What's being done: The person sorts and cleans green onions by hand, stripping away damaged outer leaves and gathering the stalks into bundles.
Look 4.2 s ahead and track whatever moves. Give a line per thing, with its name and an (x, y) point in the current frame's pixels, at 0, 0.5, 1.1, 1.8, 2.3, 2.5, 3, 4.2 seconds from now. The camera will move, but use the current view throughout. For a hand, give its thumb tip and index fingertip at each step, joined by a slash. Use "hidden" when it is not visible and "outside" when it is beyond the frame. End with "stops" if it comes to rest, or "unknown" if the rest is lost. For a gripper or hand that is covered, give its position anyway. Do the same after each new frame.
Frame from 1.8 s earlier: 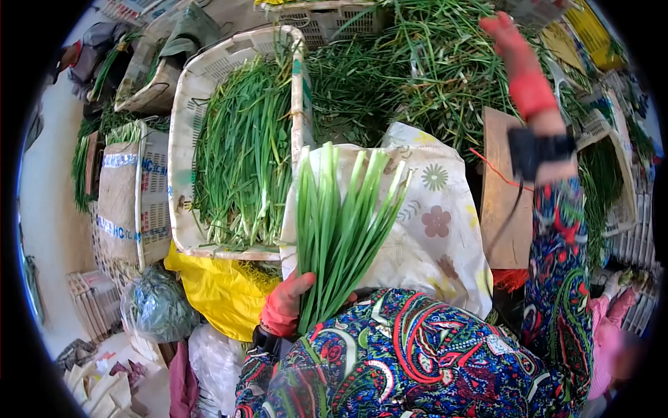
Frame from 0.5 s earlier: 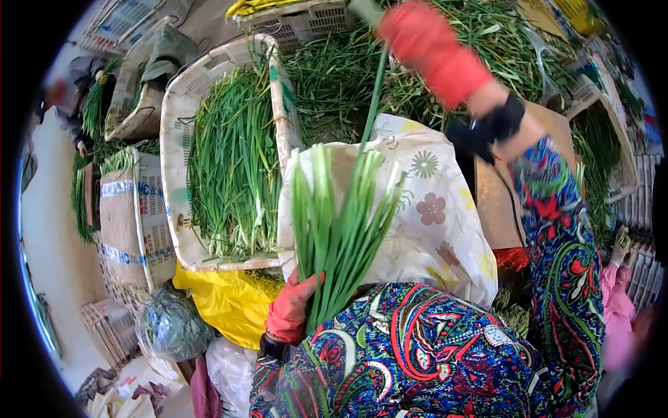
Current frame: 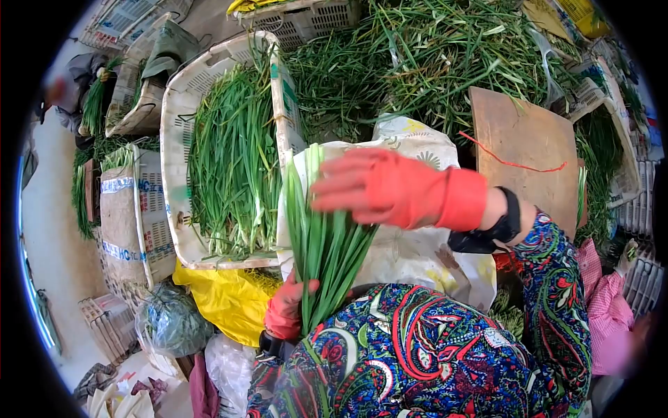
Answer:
bunch of trimmed green onions: (326, 238) (336, 231) (334, 239) (336, 232) (342, 232) (340, 229) (310, 223) (303, 222)
left hand: (316, 286)/(331, 256) (331, 301)/(332, 265) (312, 281)/(315, 258) (318, 279)/(321, 255) (325, 280)/(325, 252) (317, 278)/(323, 256) (292, 282)/(305, 268) (273, 273)/(309, 264)
right hand: (355, 215)/(325, 204) (336, 97)/(319, 104) (315, 162)/(332, 152) (315, 164)/(319, 164) (332, 172)/(322, 171) (327, 129)/(314, 125) (448, 44)/(429, 59) (471, 15)/(450, 22)

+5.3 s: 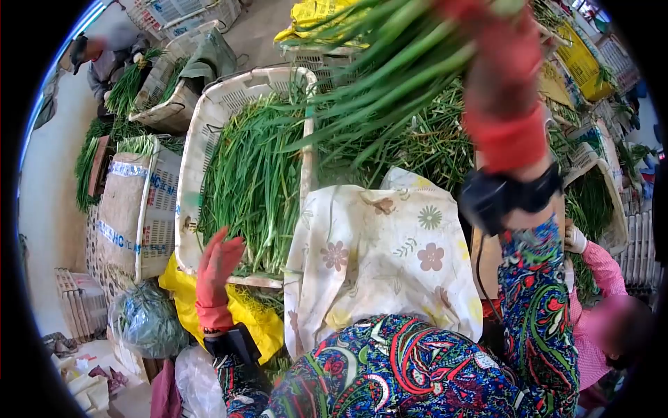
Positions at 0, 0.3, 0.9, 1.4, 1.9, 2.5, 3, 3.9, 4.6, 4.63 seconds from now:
bunch of trimmed green onions: (402, 65) (334, 196) (310, 190) (303, 176) (308, 128) (271, 220) (564, 178) (540, 249) (504, 230) (504, 230)
left hand: (217, 246)/(222, 229) (308, 238)/(338, 243) (328, 260)/(336, 252) (320, 256)/(319, 241) (264, 206)/(245, 168) (211, 255)/(203, 214) (253, 212)/(237, 182) (258, 200)/(247, 153) (125, 334)/(96, 297) (132, 340)/(103, 304)
right hand: outside (318, 305)/(304, 294) (339, 266)/(323, 231) (391, 192)/(385, 187) (310, 274)/(296, 250) (267, 241)/(220, 190) (560, 190)/(576, 140) (533, 217)/(559, 205) (429, 276)/(408, 212) (423, 286)/(405, 217)

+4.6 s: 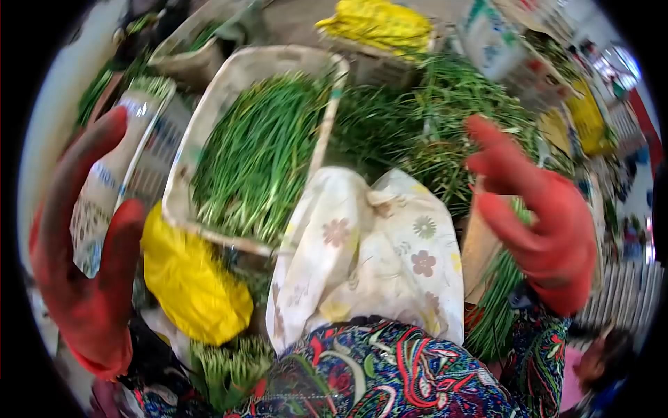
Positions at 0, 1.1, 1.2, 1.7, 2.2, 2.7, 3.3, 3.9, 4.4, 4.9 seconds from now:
bunch of leafy green onions: hidden (272, 169) (275, 166) (210, 157) (214, 174) (218, 172) (235, 173) (249, 127) (279, 143) (302, 95)
left hand: (115, 205)/(109, 126) (272, 199)/(260, 202) (275, 201)/(265, 205) (202, 198)/(203, 202) (224, 218)/(215, 207) (222, 219)/(217, 212) (207, 195)/(210, 188) (247, 180)/(233, 173) (261, 198)/(243, 166) (280, 206)/(255, 184)
right hand: (490, 204)/(481, 141) (297, 206)/(291, 196) (298, 208)/(292, 200) (292, 201)/(287, 196) (291, 199)/(286, 196) (291, 199)/(288, 198) (279, 186)/(274, 188) (237, 147)/(230, 158) (292, 171)/(284, 179) (343, 99)/(334, 116)

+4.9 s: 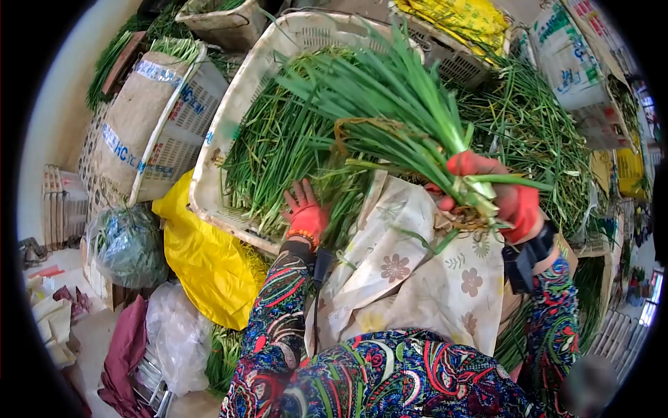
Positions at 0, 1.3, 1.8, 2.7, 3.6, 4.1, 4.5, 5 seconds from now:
bunch of leafy green onions: (407, 125) (466, 314) (430, 237) (407, 199) (447, 175) (499, 136) (503, 166) (430, 224)
left hand: (330, 207)/(304, 180) (436, 330)/(430, 307) (403, 247)/(398, 243) (415, 180)/(407, 172) (465, 152)/(449, 130) (489, 201)/(472, 137) (441, 263)/(448, 229) (353, 291)/(354, 276)
right hand: (464, 156)/(443, 165) (505, 291)/(488, 290) (467, 259)/(439, 233) (437, 166)/(416, 171) (474, 142)/(458, 138) (497, 131)/(490, 121) (567, 183)/(536, 146) (495, 175)/(484, 176)

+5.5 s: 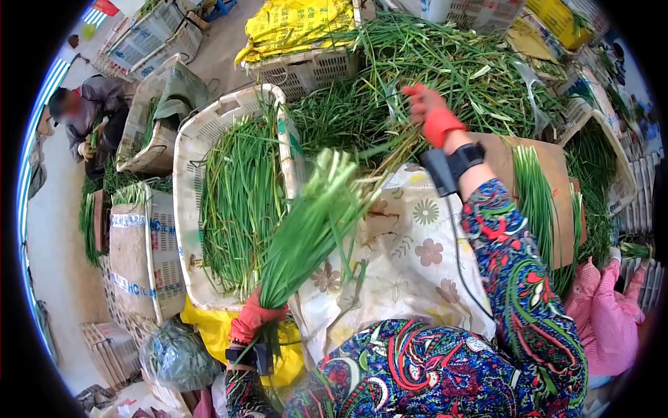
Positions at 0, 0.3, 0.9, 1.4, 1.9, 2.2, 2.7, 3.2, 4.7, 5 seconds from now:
bunch of leafy green onions: (306, 232) (304, 230) (311, 223) (308, 224) (316, 227) (318, 231) (320, 235) (318, 233) stops
left hand: (284, 312)/(276, 285) (293, 309)/(285, 284) (297, 302)/(284, 275) (299, 305)/(288, 283) (294, 303)/(274, 274) (292, 301)/(277, 271) (289, 302)/(281, 266) (298, 313)/(285, 285) (310, 307)/(296, 284) (311, 306)/(293, 281)
right hand: (415, 85)/(403, 90) (351, 172)/(350, 150) (345, 165)/(347, 166) (415, 92)/(426, 65) (342, 146)/(345, 148) (338, 193)/(344, 153) (339, 199)/(347, 193) (395, 75)/(400, 68) (447, 23)/(432, 18) (363, 173)/(364, 159)

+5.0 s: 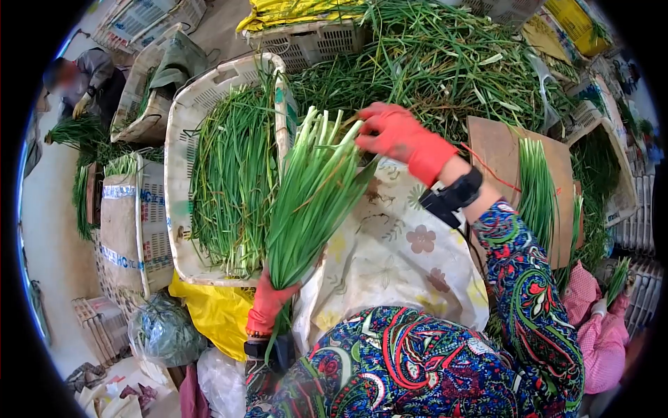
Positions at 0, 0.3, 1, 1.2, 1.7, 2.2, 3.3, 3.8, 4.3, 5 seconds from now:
right hand: (361, 146)/(364, 132) (343, 165)/(359, 137) (448, 25)/(443, 22) (437, 53)/(433, 40) (347, 190)/(350, 201) (411, 61)/(399, 67) (432, 38)/(430, 36) (360, 167)/(362, 167) (387, 102)/(380, 81) (401, 72)/(410, 62)

